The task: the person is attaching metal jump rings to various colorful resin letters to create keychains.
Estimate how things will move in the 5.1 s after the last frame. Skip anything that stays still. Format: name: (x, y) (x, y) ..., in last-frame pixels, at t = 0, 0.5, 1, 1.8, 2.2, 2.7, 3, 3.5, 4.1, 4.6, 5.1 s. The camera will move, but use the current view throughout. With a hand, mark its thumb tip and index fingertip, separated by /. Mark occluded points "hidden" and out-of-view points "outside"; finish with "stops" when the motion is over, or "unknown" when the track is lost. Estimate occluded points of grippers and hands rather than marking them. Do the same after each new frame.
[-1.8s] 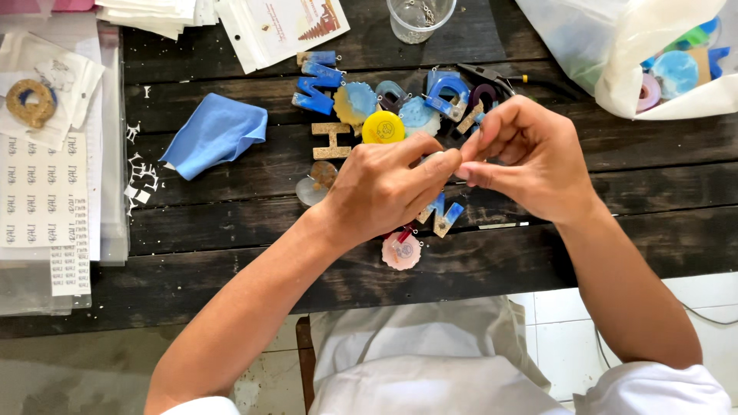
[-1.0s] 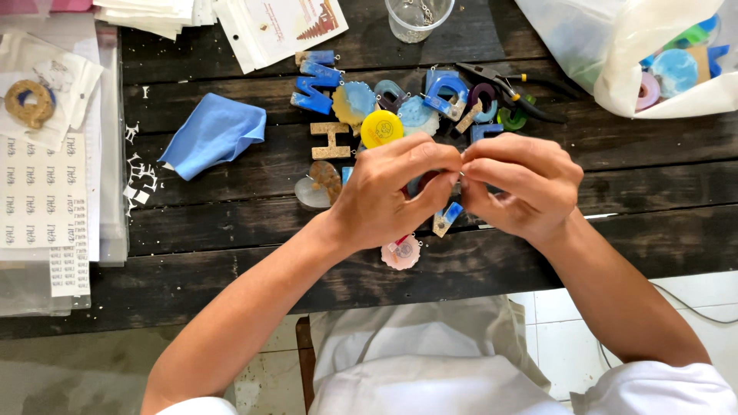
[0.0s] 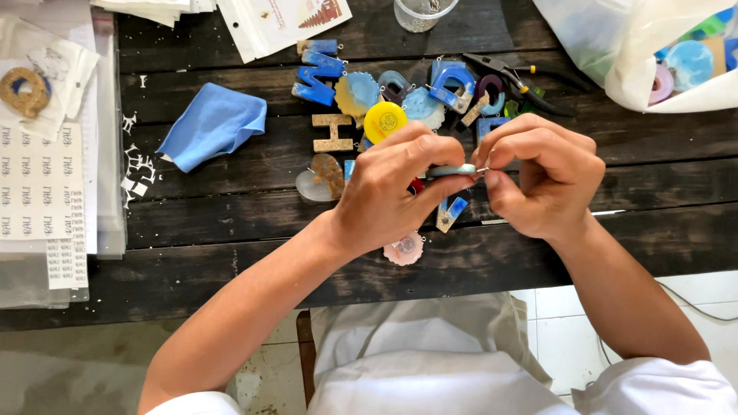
light blue resin letter O: (451, 171) (455, 180) (453, 179) (451, 179) (455, 176) (455, 178) (460, 181) (450, 180) (438, 179) (442, 173) (446, 166)
left hand: (475, 182)/(460, 164) (477, 188)/(467, 171) (474, 190)/(465, 172) (464, 185)/(463, 164) (459, 170)/(469, 159) (467, 177)/(464, 160) (468, 178)/(468, 166) (464, 175)/(473, 168) (470, 177)/(461, 173) (456, 168)/(464, 160) (466, 178)/(461, 153)
right hand: (480, 166)/(489, 166) (480, 169)/(484, 173) (480, 170)/(484, 172) (482, 174)/(477, 174) (475, 170)/(467, 165) (475, 171)/(478, 170) (474, 174)/(477, 172) (479, 175)/(472, 173) (470, 172)/(467, 177) (472, 169)/(471, 161) (488, 158)/(494, 158)

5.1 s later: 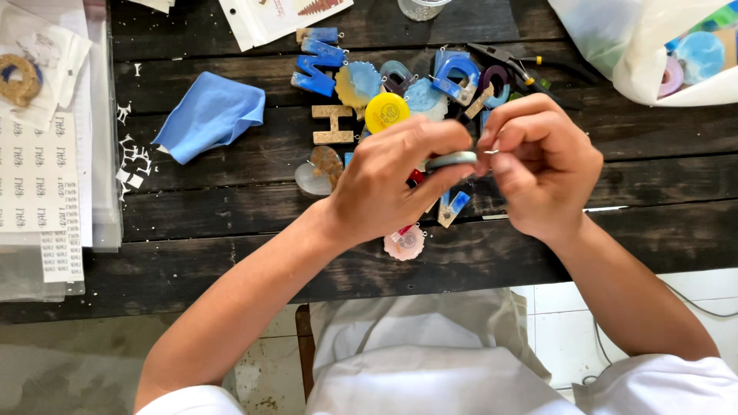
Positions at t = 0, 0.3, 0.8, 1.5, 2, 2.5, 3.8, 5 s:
light blue resin letter O: (452, 159) (463, 172) (465, 174) hidden hidden (489, 150) (683, 55) (708, 43)
small metal eye pin: (491, 152) (494, 165) (494, 172) hidden hidden hidden hidden hidden
left hand: (472, 172)/(467, 145) (477, 178)/(469, 152) (464, 174)/(473, 172) (467, 153)/(471, 151) (460, 151)/(465, 154) (438, 125)/(449, 127) (445, 155)/(452, 161) (465, 154)/(468, 161)
right hand: (495, 151)/(501, 151) (504, 164)/(505, 164) (499, 170)/(502, 170) (476, 156)/(477, 157) (466, 161)/(473, 151) (511, 142)/(513, 124) outside (505, 154)/(476, 153)

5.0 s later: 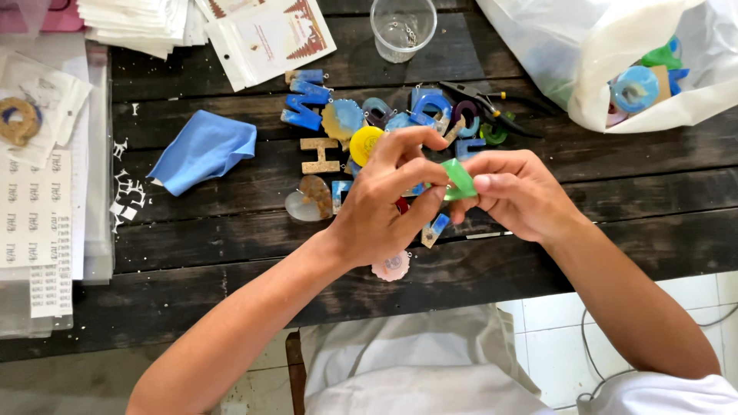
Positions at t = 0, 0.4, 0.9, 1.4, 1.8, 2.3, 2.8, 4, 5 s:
green round resin letter: (458, 180) (429, 173) (432, 175) (444, 193) (446, 193) (432, 191) (431, 189) (424, 181) (423, 175)
small metal eye pin: hidden hidden (452, 192) (468, 193) hidden hidden hidden (446, 191) (450, 182)
left hand: (440, 185)/(443, 190) (433, 181)/(446, 181) (438, 187)/(458, 181) (444, 188)/(461, 182) (443, 188)/(458, 182) (434, 190)/(458, 183) (434, 189)/(453, 176) (439, 183)/(449, 170) (435, 182)/(442, 168)
right hand: (477, 182)/(452, 182) (448, 188)/(456, 169) (454, 188)/(461, 186) (460, 188)/(478, 191) (458, 184)/(471, 192) (460, 184)/(463, 188) (449, 187)/(449, 180) (444, 189)/(452, 182) (448, 182)/(449, 178)

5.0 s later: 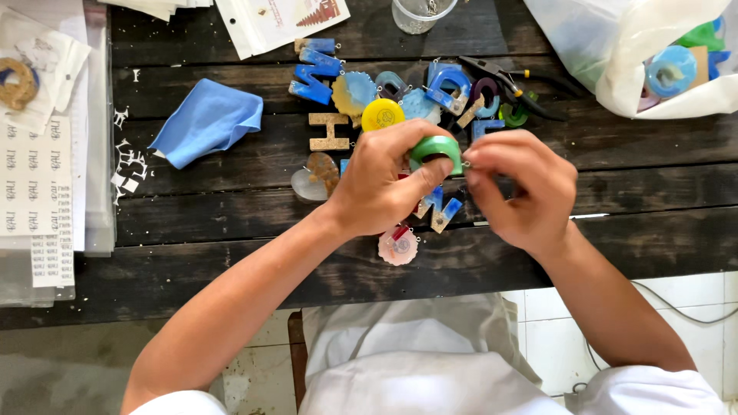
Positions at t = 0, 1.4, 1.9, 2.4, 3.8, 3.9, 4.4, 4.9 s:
small metal eye pin: (466, 164) (459, 180) hidden hidden hidden hidden hidden hidden
left hand: (449, 162)/(459, 148) (444, 168)/(456, 165) (441, 160)/(451, 156) (445, 165)/(450, 166) (449, 167)/(454, 163) (448, 165)/(454, 162) (448, 164)/(455, 158) (446, 161)/(457, 156)
right hand: (464, 164)/(465, 159) (464, 178)/(464, 181) (461, 173)/(461, 177) (460, 185)/(460, 184) (462, 178)/(457, 180) (460, 176)/(455, 179) (456, 175)/(461, 168) (465, 175)/(459, 171)

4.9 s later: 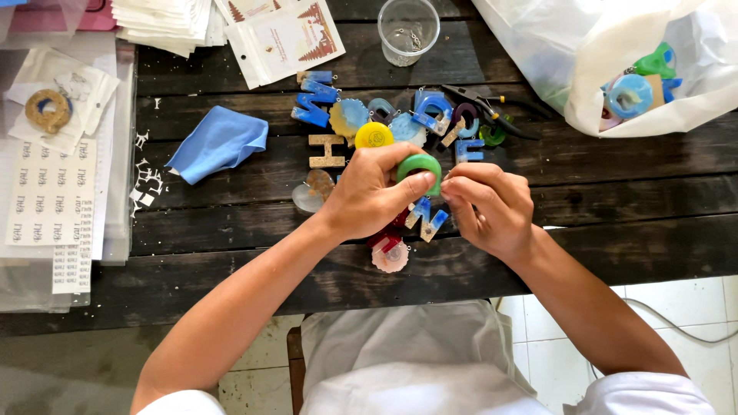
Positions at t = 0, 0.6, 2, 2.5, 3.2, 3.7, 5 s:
left hand: (429, 174)/(439, 170) (429, 176)/(437, 171) (436, 180)/(444, 182) (440, 178)/(432, 192) (431, 180)/(429, 187) (431, 176)/(438, 177) (429, 173)/(428, 175)
right hand: (445, 186)/(440, 183) (444, 186)/(439, 182) (447, 196)/(446, 192) (446, 211)/(450, 194) (441, 198)/(442, 191) (446, 188)/(441, 187) (438, 188)/(441, 186)

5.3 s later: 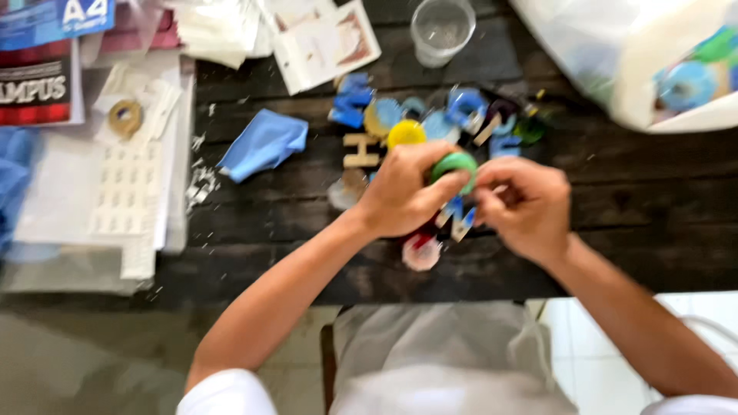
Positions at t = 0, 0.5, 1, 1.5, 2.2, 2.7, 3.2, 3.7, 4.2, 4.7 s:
green round resin letter: (453, 173) (451, 177) (436, 153) (428, 152) (431, 160) (435, 158) (431, 156) (426, 153) (420, 151) (420, 151)
blue and gold resin letter: hidden hidden hidden hidden hidden (712, 58) (487, 163) (447, 170) (460, 192) (468, 214)
left hand: (464, 174)/(464, 175) (464, 176)/(469, 172) (445, 148)/(453, 132) (432, 140)/(430, 134) (427, 144)/(428, 143) (442, 152)/(450, 146) (473, 179)/(479, 154) (463, 169)/(464, 143) (473, 197)/(476, 175) (477, 221)/(468, 206)
right hand: (472, 190)/(476, 188) (479, 189)/(474, 189) (592, 119)/(580, 120) outside (684, 6)/outside (689, 81)/(735, 48) (492, 179)/(505, 153) (455, 188)/(450, 190) (440, 20)/(438, 21) (473, 58)/(475, 58)

